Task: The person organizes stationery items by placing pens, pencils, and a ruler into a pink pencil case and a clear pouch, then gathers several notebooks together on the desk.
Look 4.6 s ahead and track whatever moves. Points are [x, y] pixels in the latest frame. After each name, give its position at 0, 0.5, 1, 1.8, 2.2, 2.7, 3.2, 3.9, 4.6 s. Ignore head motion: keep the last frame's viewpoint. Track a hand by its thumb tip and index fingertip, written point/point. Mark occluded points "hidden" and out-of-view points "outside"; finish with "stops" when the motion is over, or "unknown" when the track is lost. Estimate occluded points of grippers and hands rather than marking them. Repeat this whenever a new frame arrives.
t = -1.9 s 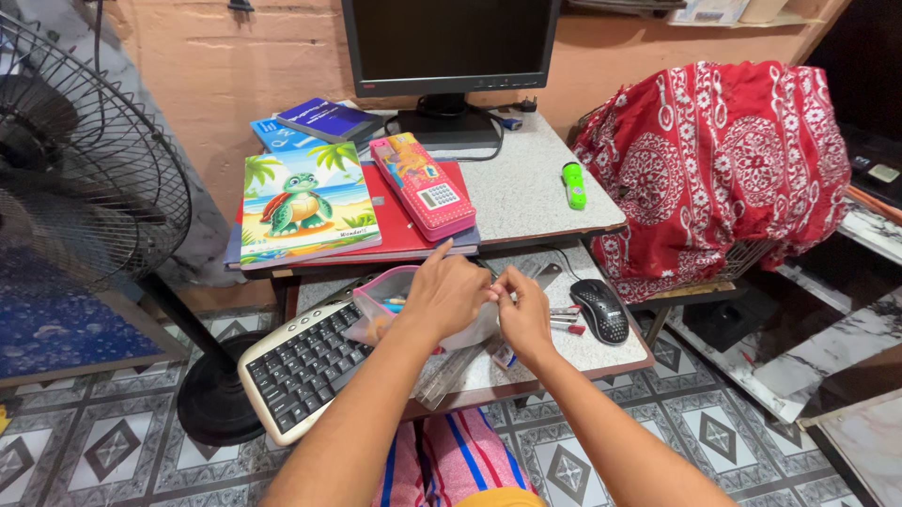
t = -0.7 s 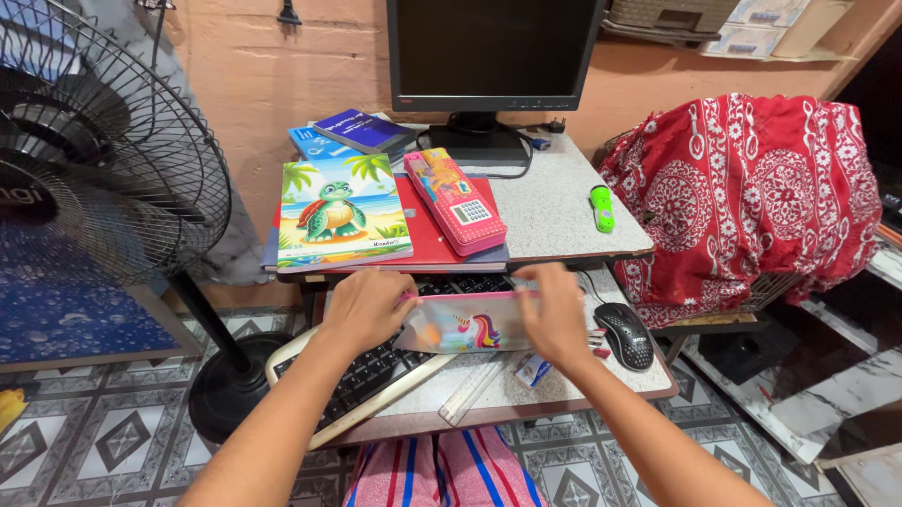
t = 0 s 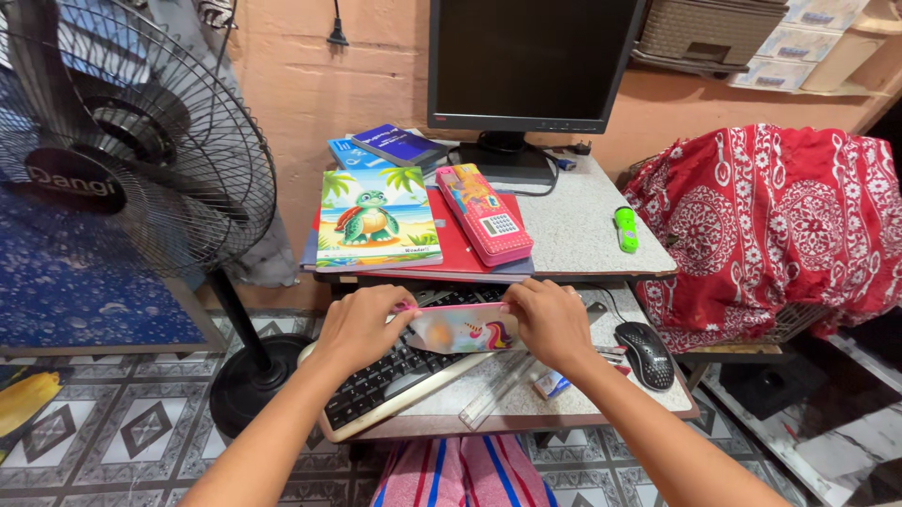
clear unicorn pouch with pink zipper: [461, 328] [401, 323] outside hidden hidden hidden hidden hidden hidden
left hand: [413, 314]/[407, 309] [352, 312]/[351, 304] [115, 429]/[107, 442] outside outside outside outside [396, 269]/[413, 249] [432, 225]/[434, 210]
right hand: [507, 306]/[509, 305] [452, 282]/[454, 278] [133, 417]/[131, 408] outside outside outside [81, 447]/[48, 424] [465, 259]/[445, 247] [526, 225]/[531, 214]

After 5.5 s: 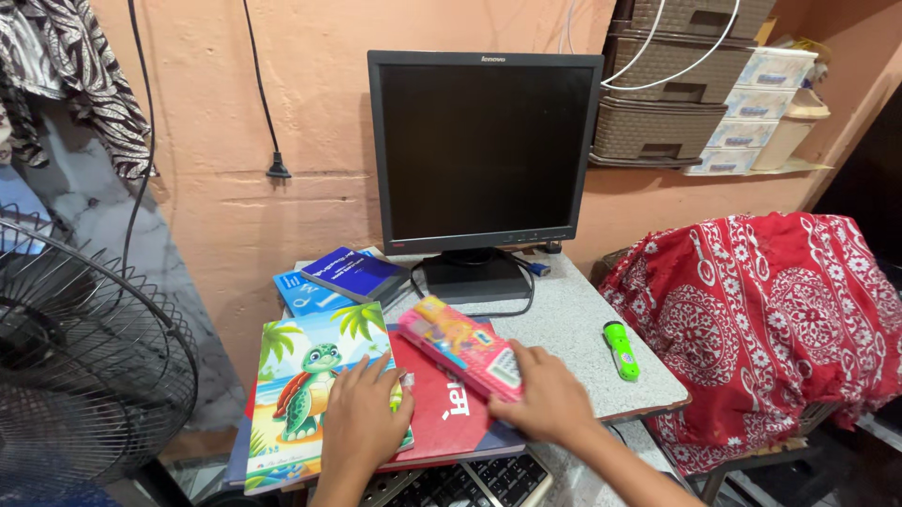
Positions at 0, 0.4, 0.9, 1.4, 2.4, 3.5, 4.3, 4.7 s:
pink pencil case: [462, 348] [481, 358] [487, 359] [500, 361] [501, 331] [473, 361] [471, 364] [480, 373]
left hand: [406, 388]/[399, 367] [417, 384]/[386, 346] [487, 398]/[482, 333] [470, 369]/[494, 339] [493, 356]/[472, 316] [457, 380]/[462, 335] [476, 322]/[461, 316] [450, 344]/[430, 343]
right hand: [494, 404]/[519, 340] [521, 409]/[542, 330] [515, 403]/[543, 352] [524, 410]/[549, 350] [523, 347]/[528, 327] [494, 402]/[521, 336] [513, 406]/[562, 293] [531, 416]/[536, 329]

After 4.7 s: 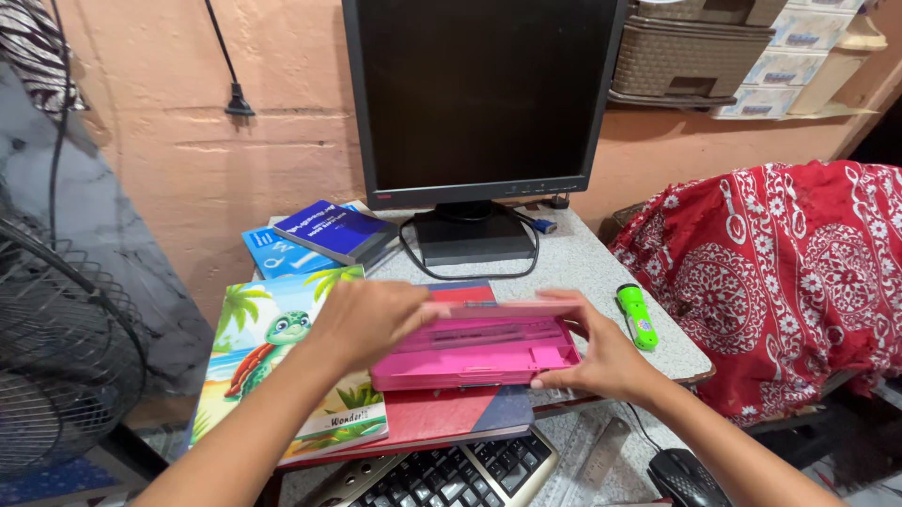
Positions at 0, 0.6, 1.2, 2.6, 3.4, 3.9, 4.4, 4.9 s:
pink pencil case: [475, 348] [453, 352] [462, 350] [488, 356] [495, 353] [490, 355] [471, 347] [460, 364]
short clear plastic ruler: hidden hidden hidden [515, 258] [589, 312] [584, 317] [576, 310] hidden
left hand: [439, 313]/[417, 311] [388, 284]/[388, 273] [376, 271]/[377, 269] [474, 291]/[469, 293] [483, 377]/[467, 318] [490, 353]/[460, 327] [471, 297]/[452, 304] [473, 305]/[459, 316]
right hand: [534, 392]/[540, 293] [451, 304]/[461, 280] [443, 312]/[458, 289] [505, 263]/[498, 273] [531, 375]/[579, 323] [531, 372]/[574, 335] [583, 335]/[586, 318] [469, 362]/[460, 330]

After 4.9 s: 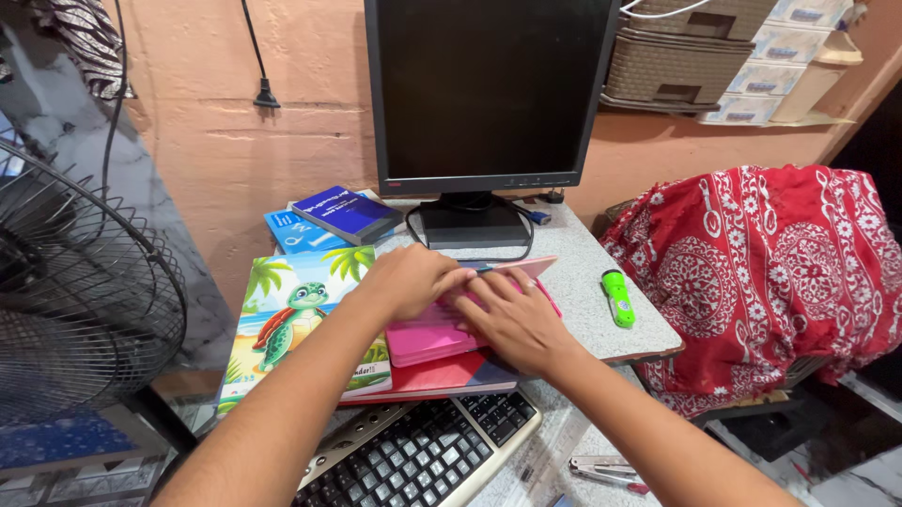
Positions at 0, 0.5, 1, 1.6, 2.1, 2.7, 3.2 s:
pink pencil case: [458, 321] [459, 316] [471, 318] [471, 323] [473, 324] [325, 393] outside
left hand: [471, 274]/[458, 285] [469, 292]/[459, 287] [468, 323]/[460, 300] [466, 337]/[459, 308] [475, 364]/[472, 300] [307, 468]/[304, 375] outside
right hand: [466, 324]/[459, 296] [541, 324]/[525, 303] [536, 333]/[528, 277] [528, 360]/[510, 292] [532, 359]/[515, 292] [387, 317]/[410, 291] outside

